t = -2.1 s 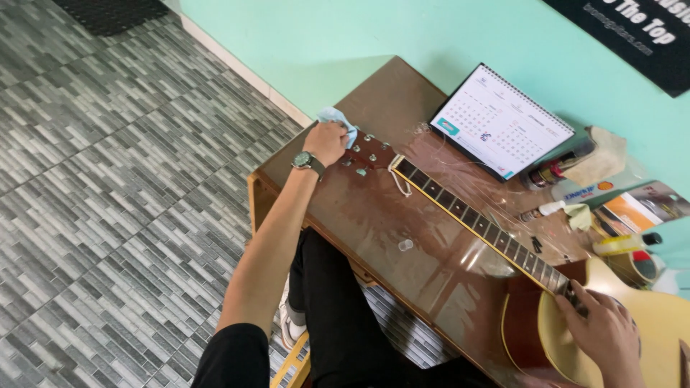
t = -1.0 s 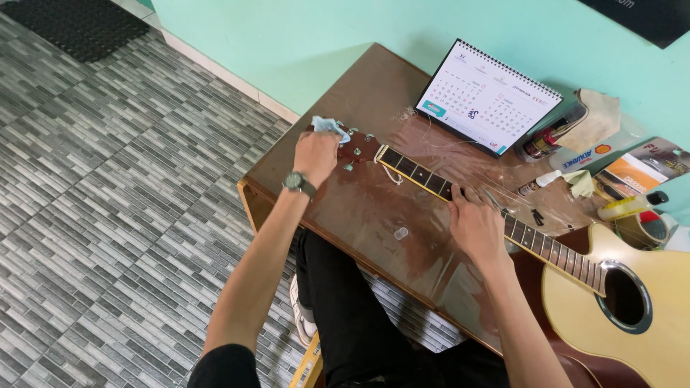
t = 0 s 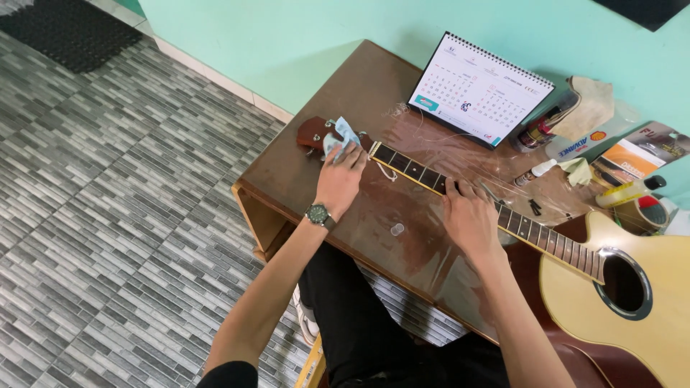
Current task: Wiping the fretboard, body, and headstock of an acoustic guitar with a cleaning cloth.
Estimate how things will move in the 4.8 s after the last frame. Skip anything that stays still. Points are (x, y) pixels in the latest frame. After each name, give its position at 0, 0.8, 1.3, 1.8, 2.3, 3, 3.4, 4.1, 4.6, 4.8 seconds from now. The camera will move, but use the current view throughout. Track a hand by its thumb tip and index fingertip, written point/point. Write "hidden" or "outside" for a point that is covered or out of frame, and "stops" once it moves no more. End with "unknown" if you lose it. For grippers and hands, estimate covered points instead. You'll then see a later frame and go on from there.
light blue cleaning cloth: (342, 137) (343, 125) (353, 136) (347, 128) (364, 138) (315, 121) (313, 142) (326, 142) (309, 126) (342, 143)
left hand: (359, 166)/(367, 153) (372, 154)/(375, 151) (368, 143)/(369, 144) (373, 139)/(374, 140) (365, 135)/(367, 128) (308, 116)/(311, 116) (315, 146)/(310, 140) (329, 141)/(325, 136) (316, 123)/(312, 127) (336, 146)/(334, 133)

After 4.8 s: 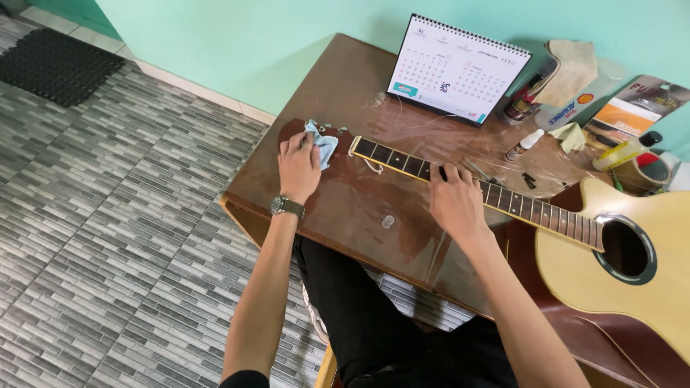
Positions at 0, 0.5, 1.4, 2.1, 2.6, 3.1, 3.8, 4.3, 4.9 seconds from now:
light blue cleaning cloth: (321, 144) (325, 126) (337, 138) (336, 148) (322, 143) (338, 138) (338, 144) (282, 119) (297, 130)
left hand: (315, 148)/(312, 135) (318, 119)/(314, 114) (339, 143)/(334, 142) (343, 158)/(337, 142) (314, 151)/(323, 143) (336, 147)/(330, 143) (340, 152)/(336, 144) (285, 121)/(280, 117) (299, 140)/(302, 131)

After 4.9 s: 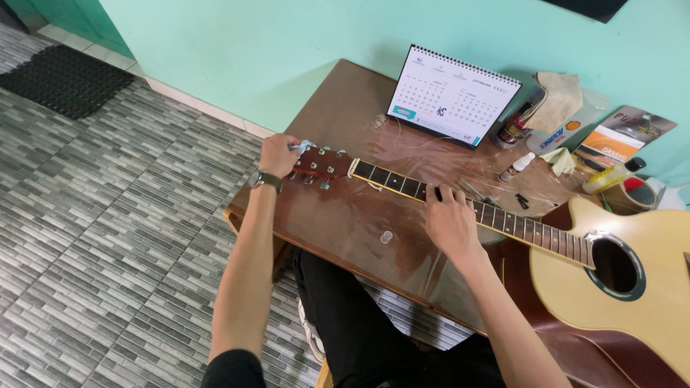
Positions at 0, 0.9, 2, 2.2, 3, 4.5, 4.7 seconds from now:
light blue cleaning cloth: (301, 147) (294, 147) (342, 152) (334, 166) (337, 167) (307, 148) (300, 152)
left hand: (302, 156)/(305, 148) (290, 153)/(291, 145) (342, 155)/(343, 153) (346, 172)/(347, 168) (335, 172)/(333, 167) (305, 151)/(306, 148) (301, 157)/(303, 155)

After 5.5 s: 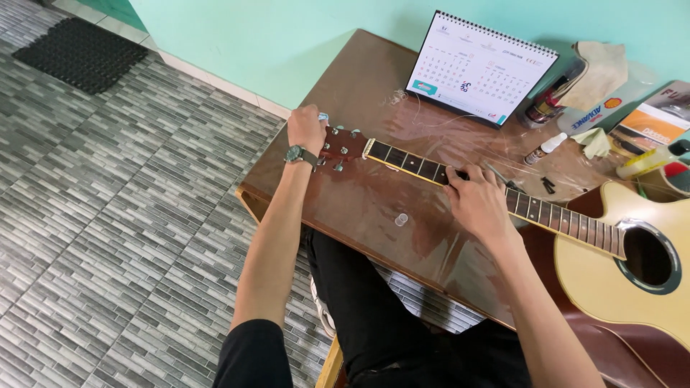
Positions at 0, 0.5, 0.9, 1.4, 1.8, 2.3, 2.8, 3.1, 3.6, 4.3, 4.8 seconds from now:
light blue cleaning cloth: (322, 119) (327, 112) (337, 122) (361, 128) (364, 129) (360, 134) (358, 133) (359, 133) (348, 138) (350, 124) (352, 142)
left hand: (324, 125)/(319, 120) (330, 118)/(326, 116) (340, 129)/(333, 121) (356, 138)/(355, 131) (356, 135)/(358, 128) (349, 137)/(355, 130) (352, 132)/(355, 128) (352, 130)/(353, 130) (346, 149)/(355, 145) (341, 123)/(334, 114) (350, 159)/(355, 147)

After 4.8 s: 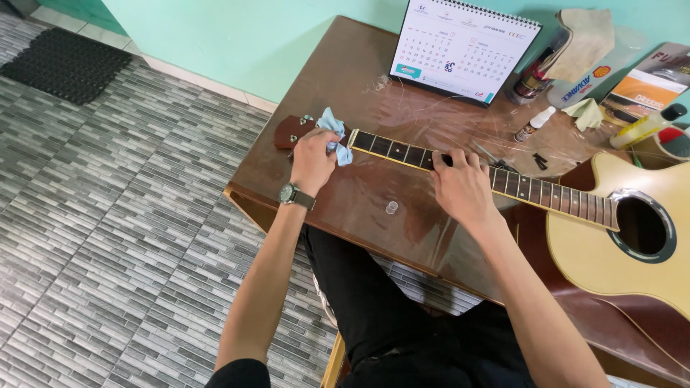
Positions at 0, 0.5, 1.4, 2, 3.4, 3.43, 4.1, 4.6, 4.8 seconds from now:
light blue cleaning cloth: (334, 135) (351, 131) (277, 132) (300, 112) (286, 141) (287, 143) (288, 135) (315, 136) (274, 138)
left hand: (334, 152)/(338, 139) (343, 137)/(352, 122) (284, 139)/(282, 128) (296, 122)/(305, 117) (292, 146)/(290, 139) (292, 145)/(290, 138) (293, 149)/(291, 142) (317, 153)/(317, 147) (268, 152)/(262, 145)

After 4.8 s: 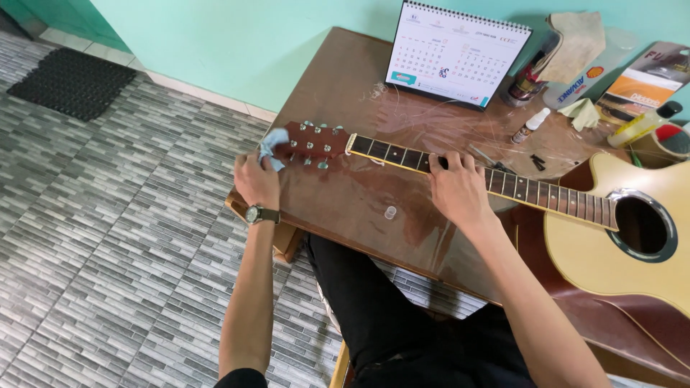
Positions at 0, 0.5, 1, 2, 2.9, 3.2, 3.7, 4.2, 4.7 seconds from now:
light blue cleaning cloth: (273, 147) (285, 141) (309, 140) (340, 132) (342, 122) (350, 126) (318, 115) (266, 136) (307, 111)
left hand: (267, 160)/(260, 154) (305, 158)/(301, 150) (324, 160)/(321, 154) (336, 122)/(336, 126) (336, 124)/(348, 124) (345, 125)/(351, 125) (295, 120)/(307, 124) (273, 145)/(275, 140) (299, 125)/(306, 119)

